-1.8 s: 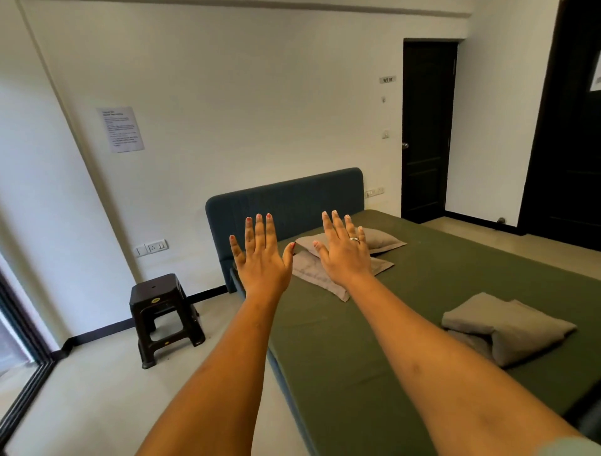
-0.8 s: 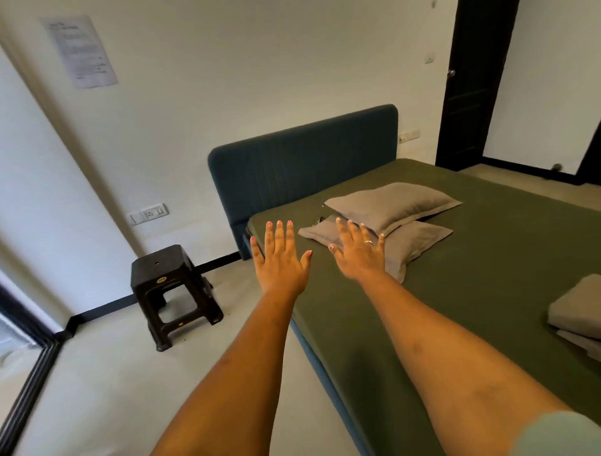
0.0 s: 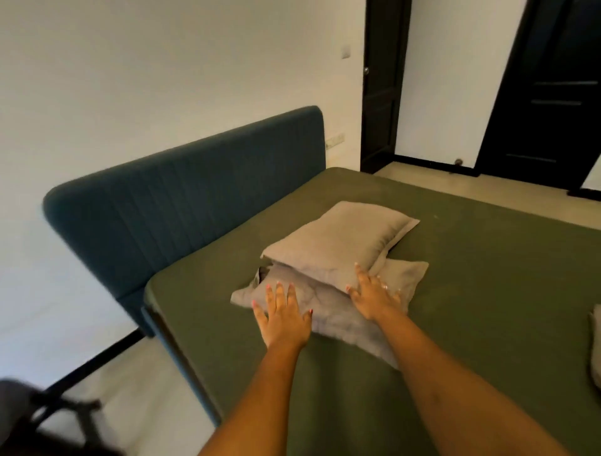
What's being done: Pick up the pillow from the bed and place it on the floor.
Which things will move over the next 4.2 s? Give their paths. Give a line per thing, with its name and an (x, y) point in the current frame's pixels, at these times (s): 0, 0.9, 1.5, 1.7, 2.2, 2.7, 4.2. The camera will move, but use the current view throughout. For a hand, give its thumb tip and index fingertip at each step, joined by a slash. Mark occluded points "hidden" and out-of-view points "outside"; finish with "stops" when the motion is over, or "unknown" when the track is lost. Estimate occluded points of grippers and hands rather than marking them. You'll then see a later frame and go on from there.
beige striped pillow: (340, 241) (333, 240) (316, 234) (309, 236) (281, 246) (273, 246) outside
left hand: (310, 304)/(289, 280) (306, 281)/(297, 280) (294, 248)/(299, 261) (287, 254)/(289, 259) (237, 266)/(237, 267) (217, 273)/(198, 273) outside
right hand: (348, 285)/(358, 264) (344, 265)/(353, 279) (295, 262)/(296, 263) (283, 257)/(283, 259) (303, 222)/(303, 232) (276, 224)/(275, 218) outside

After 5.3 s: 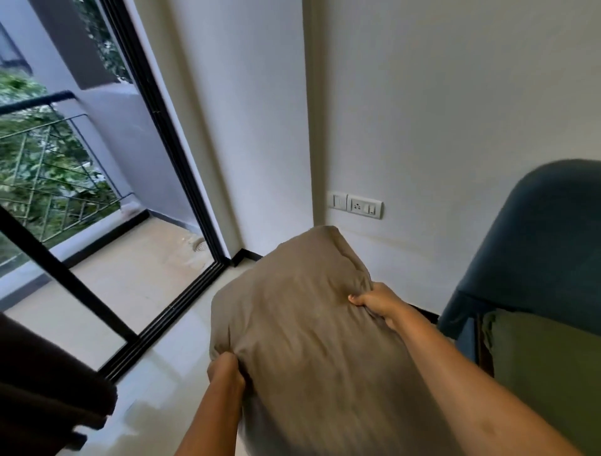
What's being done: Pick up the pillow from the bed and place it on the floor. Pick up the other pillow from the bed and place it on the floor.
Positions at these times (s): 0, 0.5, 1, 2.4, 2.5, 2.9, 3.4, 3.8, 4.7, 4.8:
beige striped pillow: (315, 353) (308, 296) (297, 268) (307, 302) stops
left hand: (228, 355)/(229, 357) (237, 328)/(240, 334) (245, 302)/(244, 304) (287, 292)/(283, 294) (288, 288)/(284, 290) (308, 283)/(304, 286) (364, 281)/(360, 280) (482, 379)/(478, 372) outside outside
right hand: (346, 296)/(354, 289) (321, 247)/(325, 240) (311, 231)/(314, 229) (316, 293)/(301, 292) (314, 285)/(301, 285) (326, 277)/(319, 273) (379, 282)/(374, 274) (501, 402)/(498, 380) outside outside

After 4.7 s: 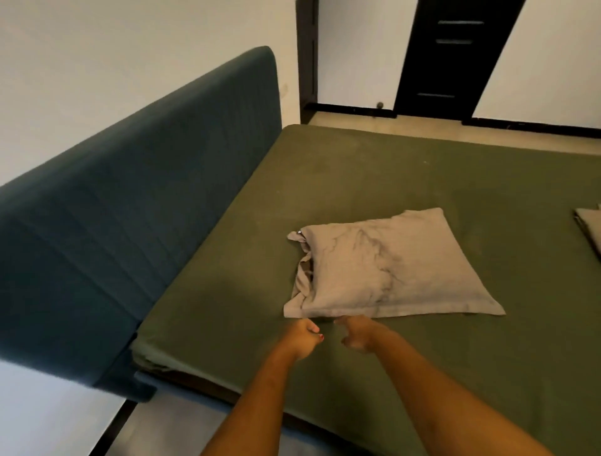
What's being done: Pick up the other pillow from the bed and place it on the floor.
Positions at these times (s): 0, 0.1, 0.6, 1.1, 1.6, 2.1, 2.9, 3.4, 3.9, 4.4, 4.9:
beige stained pillow: (390, 268) (390, 268) (390, 268) (390, 268) (389, 257) (362, 199) (304, 195) (236, 290) (54, 371) outside outside
left hand: (321, 339)/(318, 335) (335, 328)/(332, 325) (354, 296)/(353, 296) (349, 296)/(348, 297) (354, 302)/(351, 299) (338, 256)/(314, 257) (220, 180)/(222, 210) (115, 313)/(147, 327) outside outside unknown
right hand: (343, 341)/(336, 317) (359, 329)/(352, 307) (386, 297)/(379, 277) (380, 295)/(375, 268) (368, 273)/(367, 266) (373, 173)/(370, 175) (340, 60)/(327, 99) (266, 166)/(267, 189) outside/(26, 215) outside outside

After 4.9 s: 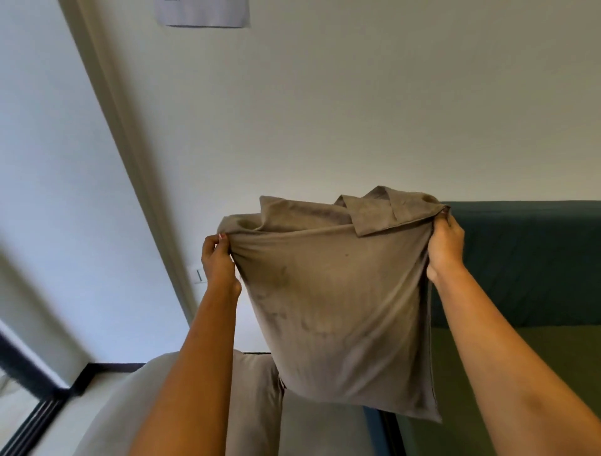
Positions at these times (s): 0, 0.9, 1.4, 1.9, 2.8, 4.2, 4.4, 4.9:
beige stained pillow: (338, 306) (382, 341) (328, 315) (201, 349) (87, 404) (151, 450) (149, 455) (139, 450)
left hand: (224, 236)/(229, 243) (274, 231)/(285, 223) (294, 9)/(306, 17) (102, 109)/(121, 111) outside/(8, 446) (136, 438)/outside outside outside
right hand: (441, 208)/(425, 206) (367, 173)/(355, 191) (368, 137)/(361, 121) (225, 256)/(225, 271) (95, 260)/(111, 267) (204, 397)/(215, 391) (217, 384)/(222, 390) (148, 378)/(170, 376)

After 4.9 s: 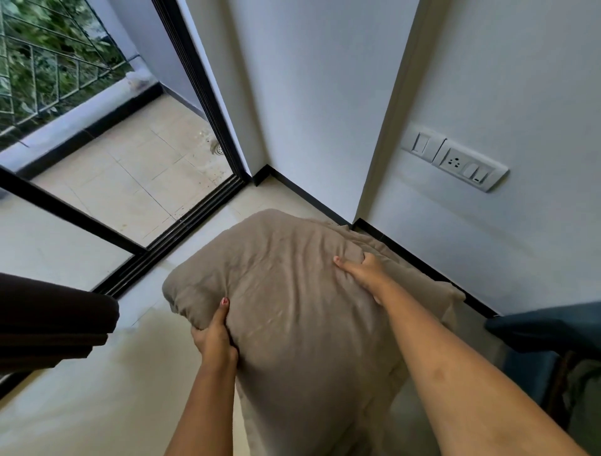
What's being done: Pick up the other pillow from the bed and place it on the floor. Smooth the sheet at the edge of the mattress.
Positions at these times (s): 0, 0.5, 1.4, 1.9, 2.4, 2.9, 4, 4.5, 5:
beige stained pillow: (305, 329) (348, 318) (331, 350) (331, 350) (331, 350) (331, 350) hidden hidden hidden
olive green bed sheet: (585, 404) (585, 404) (585, 404) (585, 404) (585, 404) (585, 404) outside outside outside
left hand: (227, 297)/(205, 310) (252, 291)/(238, 302) (309, 326)/(309, 289) (404, 421)/(419, 388) outside outside outside outside outside
right hand: (331, 257)/(347, 259) (396, 226)/(409, 226) (369, 324)/(388, 287) outside/(515, 424) outside outside outside outside (600, 432)/(587, 421)

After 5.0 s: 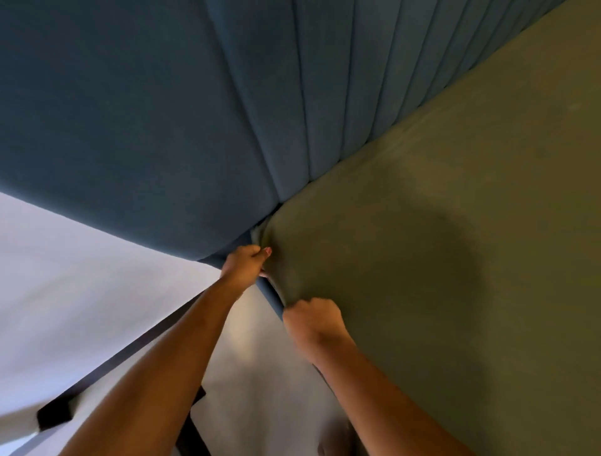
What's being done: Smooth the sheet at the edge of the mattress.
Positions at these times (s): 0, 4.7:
olive green bed sheet: (451, 244) outside
left hand: (268, 248)/(266, 264) outside
right hand: (296, 315)/(290, 312) outside

